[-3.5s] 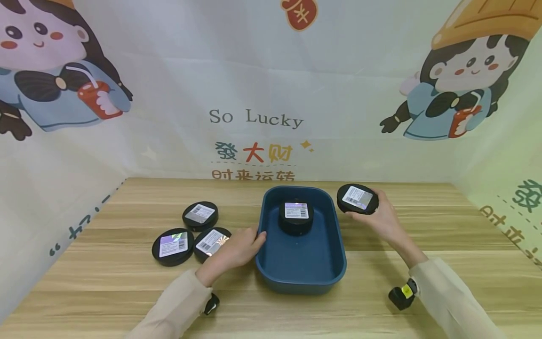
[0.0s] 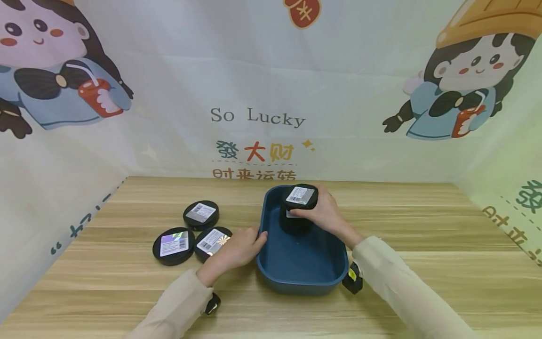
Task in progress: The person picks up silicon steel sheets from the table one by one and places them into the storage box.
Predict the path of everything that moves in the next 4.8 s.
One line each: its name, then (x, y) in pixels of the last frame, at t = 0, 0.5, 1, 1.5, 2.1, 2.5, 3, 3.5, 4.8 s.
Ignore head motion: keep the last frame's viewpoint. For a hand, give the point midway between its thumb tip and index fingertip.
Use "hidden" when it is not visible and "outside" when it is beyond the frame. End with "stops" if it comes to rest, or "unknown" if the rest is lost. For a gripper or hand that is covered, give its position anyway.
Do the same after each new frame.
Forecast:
left hand: (259, 232) (259, 232) (260, 232) (260, 231) (260, 231) (260, 231) (260, 231) (260, 231) (173, 233)
right hand: (293, 196) (293, 199) (294, 201) (292, 203) (297, 203) (317, 203) (324, 216) (323, 219) (323, 221)

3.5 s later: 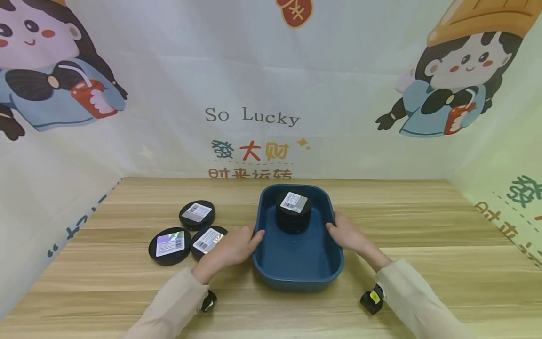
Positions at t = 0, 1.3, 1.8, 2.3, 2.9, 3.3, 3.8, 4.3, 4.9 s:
black round disc with label: (169, 245) (169, 245) (169, 245) (169, 245) (172, 245) (169, 241) (171, 229) (183, 229) (215, 225)
left hand: (256, 230) (169, 233) (152, 248) (160, 246) (172, 243) (170, 241) (171, 225) (185, 224) (213, 221)

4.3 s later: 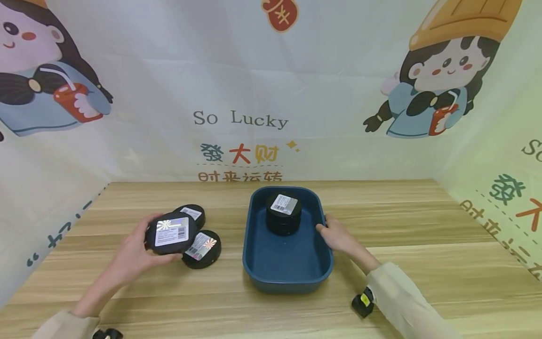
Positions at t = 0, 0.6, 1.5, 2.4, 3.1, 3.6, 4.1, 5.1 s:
black round disc with label: (171, 234) (204, 229) (267, 237) (286, 248) (288, 252) (288, 253) (288, 256) (286, 260)
left hand: (173, 229) (202, 225) (260, 231) (278, 239) (279, 243) (280, 245) (278, 248) (277, 252)

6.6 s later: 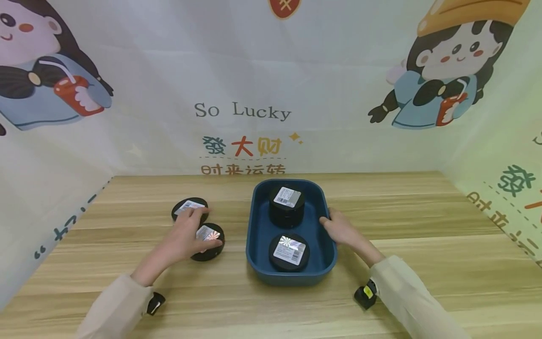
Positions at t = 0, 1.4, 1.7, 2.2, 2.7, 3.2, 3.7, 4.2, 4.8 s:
black round disc with label: (207, 240) (207, 240) (207, 240) (206, 241) (207, 240) (208, 228) (213, 219) (227, 216) (251, 222)
left hand: (212, 222) (204, 241) (204, 240) (203, 244) (203, 237) (205, 224) (212, 216) (224, 214) (248, 217)

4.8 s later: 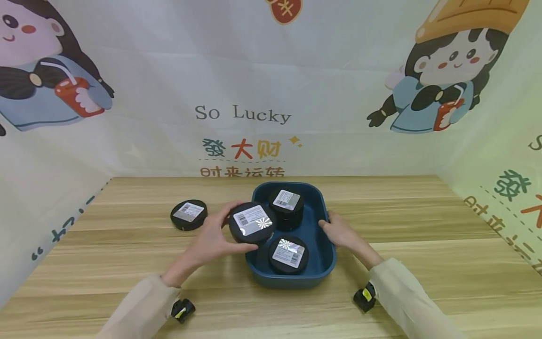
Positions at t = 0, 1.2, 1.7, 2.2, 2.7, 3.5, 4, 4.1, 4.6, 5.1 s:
black round disc with label: (252, 223) (281, 232) (287, 238) (289, 243) (289, 245) stops
left hand: (247, 219) (274, 227) (279, 232) (282, 236) (281, 237) (277, 242) (277, 243) (277, 243) (278, 243) (278, 236)

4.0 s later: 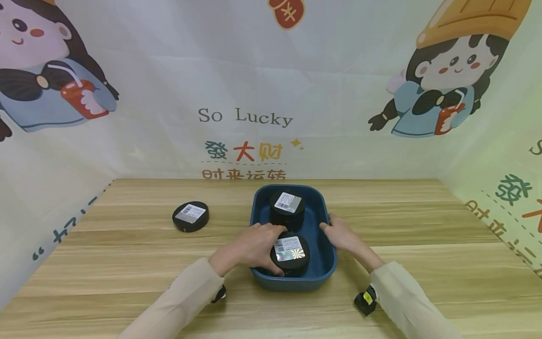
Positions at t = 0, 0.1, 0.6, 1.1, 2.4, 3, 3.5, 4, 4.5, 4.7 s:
left hand: (278, 245) (278, 245) (279, 245) (279, 238) (199, 202) (191, 212) (193, 218) stops

